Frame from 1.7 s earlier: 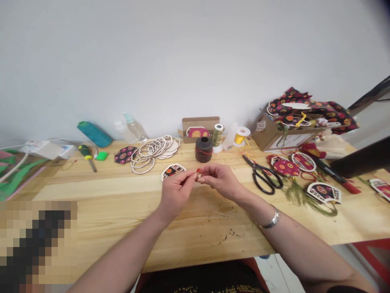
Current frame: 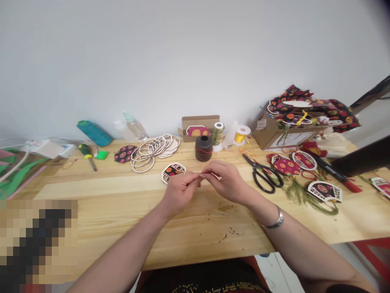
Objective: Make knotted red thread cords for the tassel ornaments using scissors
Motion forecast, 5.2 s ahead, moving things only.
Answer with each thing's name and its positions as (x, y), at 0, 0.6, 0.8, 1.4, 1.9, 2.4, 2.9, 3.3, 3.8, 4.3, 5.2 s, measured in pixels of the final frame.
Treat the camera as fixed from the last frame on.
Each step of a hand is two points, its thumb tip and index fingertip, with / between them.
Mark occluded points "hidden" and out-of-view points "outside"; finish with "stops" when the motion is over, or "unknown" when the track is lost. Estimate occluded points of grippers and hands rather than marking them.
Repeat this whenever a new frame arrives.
left hand: (200, 178)/(206, 184) (199, 175)/(201, 183) (198, 173)/(199, 181) (197, 174)/(201, 179) (196, 172)/(199, 174) (198, 171)/(198, 173) (197, 172)/(198, 174) (200, 174)/(201, 179) (202, 175)/(203, 181) stops
right hand: (203, 173)/(203, 178) (201, 173)/(199, 174) (201, 171)/(200, 171) (203, 172)/(200, 178) (199, 176)/(195, 181) (200, 177)/(197, 183) (200, 169)/(197, 173) (199, 171)/(202, 175) (203, 171)/(205, 176) (204, 171)/(204, 179) (203, 172)/(205, 180)

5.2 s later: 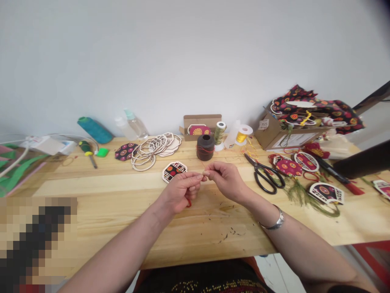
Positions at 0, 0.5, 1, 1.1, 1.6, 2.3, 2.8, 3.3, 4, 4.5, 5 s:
red knotted thread cord: (204, 175) (204, 174) (197, 167) (196, 167) (205, 176) (198, 170) (208, 180) (202, 172) stops
left hand: (206, 176)/(206, 180) (205, 176)/(206, 180) (195, 170)/(196, 175) (194, 169)/(196, 176) (203, 178)/(205, 182) (199, 172)/(198, 177) (208, 184)/(208, 187) (201, 173)/(202, 177) (202, 174)/(201, 183) (201, 175)/(202, 184) (201, 175)/(205, 183)
right hand: (205, 172)/(206, 179) (203, 172)/(206, 179) (200, 176)/(196, 174) (202, 175)/(198, 173) (205, 169)/(201, 172) (201, 183)/(202, 187) (205, 173)/(205, 179) (206, 170)/(200, 172) (205, 172)/(201, 178) (203, 174)/(203, 175) (204, 172)/(205, 175)

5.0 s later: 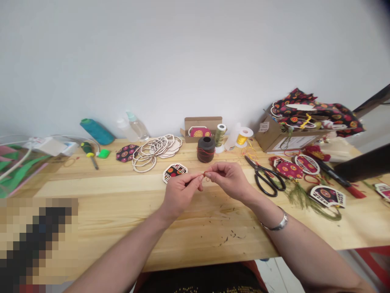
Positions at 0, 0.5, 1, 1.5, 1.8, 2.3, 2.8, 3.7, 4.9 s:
red knotted thread cord: (204, 174) (203, 174) (203, 173) (200, 170) (200, 170) (199, 171) (203, 178) (200, 171) (197, 170)
left hand: (202, 176)/(205, 185) (201, 177)/(205, 178) (200, 177)/(204, 180) (197, 174)/(201, 178) (197, 174)/(200, 178) (196, 174)/(199, 177) (205, 181)/(209, 184) (201, 172)/(201, 174) (198, 171)/(197, 174)
right hand: (205, 174)/(205, 177) (204, 173)/(205, 177) (204, 173)/(203, 176) (203, 177)/(200, 184) (203, 181)/(199, 188) (203, 181)/(202, 187) (208, 176)/(206, 181) (203, 180)/(200, 184) (202, 178)/(199, 182)

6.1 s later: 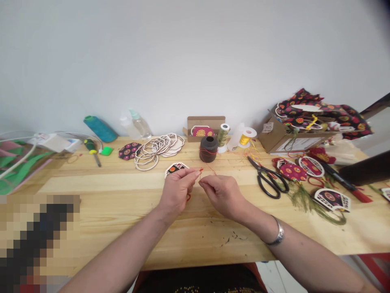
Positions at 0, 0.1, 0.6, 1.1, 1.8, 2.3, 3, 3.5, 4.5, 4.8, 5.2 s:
red knotted thread cord: (200, 171) (201, 171) (199, 177) (208, 177) (204, 172) (205, 175) (204, 175) (207, 175) (201, 169) stops
left hand: (202, 171)/(199, 173) (202, 171)/(199, 173) (209, 180)/(207, 180) (209, 180)/(206, 180) (205, 174)/(202, 175) (207, 176)/(208, 177) (202, 172)/(209, 179) (207, 178)/(211, 177) (201, 172)/(203, 172) stops
right hand: (204, 182)/(202, 190) (204, 182)/(203, 192) (207, 182)/(205, 185) (206, 175)/(202, 175) (204, 175)/(200, 172) (205, 174)/(208, 176) (207, 172)/(213, 180) (207, 173)/(214, 181) (200, 178)/(200, 184) (203, 179)/(197, 184) (203, 182)/(197, 187)

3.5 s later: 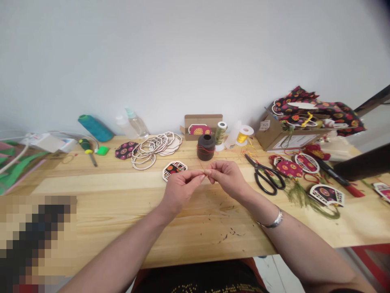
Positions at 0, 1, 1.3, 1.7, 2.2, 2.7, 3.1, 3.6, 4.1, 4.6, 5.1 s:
left hand: (204, 176)/(209, 175) (198, 170)/(200, 170) (197, 170)/(200, 169) (197, 171)/(200, 171) (204, 176)/(209, 176) (201, 173)/(204, 171) (198, 170)/(201, 169) (199, 172)/(203, 171) (205, 178)/(209, 177) (199, 171)/(203, 170) (200, 172)/(204, 172)
right hand: (204, 171)/(211, 178) (197, 176)/(197, 182) (201, 177)/(194, 182) (200, 180)/(194, 185) (206, 178)/(204, 182) (206, 170)/(205, 177) (205, 176)/(202, 179) (210, 177)/(204, 181) (209, 169)/(207, 175) (205, 176)/(203, 181) (209, 178)/(205, 182)

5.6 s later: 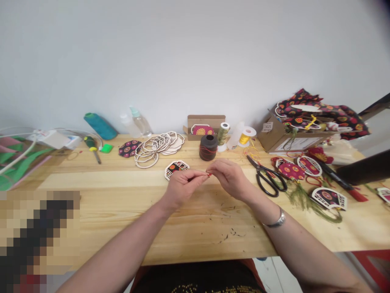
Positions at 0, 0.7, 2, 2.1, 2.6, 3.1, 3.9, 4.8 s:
red knotted thread cord: (209, 173) (204, 170) (195, 160) (193, 160) (189, 158) (191, 159) (184, 211) outside
black scissors: (264, 174) (264, 174) (264, 174) (264, 174) (265, 174) (262, 178) (246, 178) (226, 179)
left hand: (207, 177)/(210, 176) (202, 172)/(206, 170) (195, 164)/(193, 163) (194, 163)/(193, 162) (190, 162)/(189, 160) (193, 164)/(189, 160) (185, 223)/(175, 208) outside
right hand: (210, 169)/(208, 174) (209, 176)/(206, 181) (219, 183)/(213, 179) (243, 180)/(236, 178) (282, 182)/(274, 179) (262, 190)/(264, 180) (245, 186)/(252, 178) (228, 190)/(234, 178)

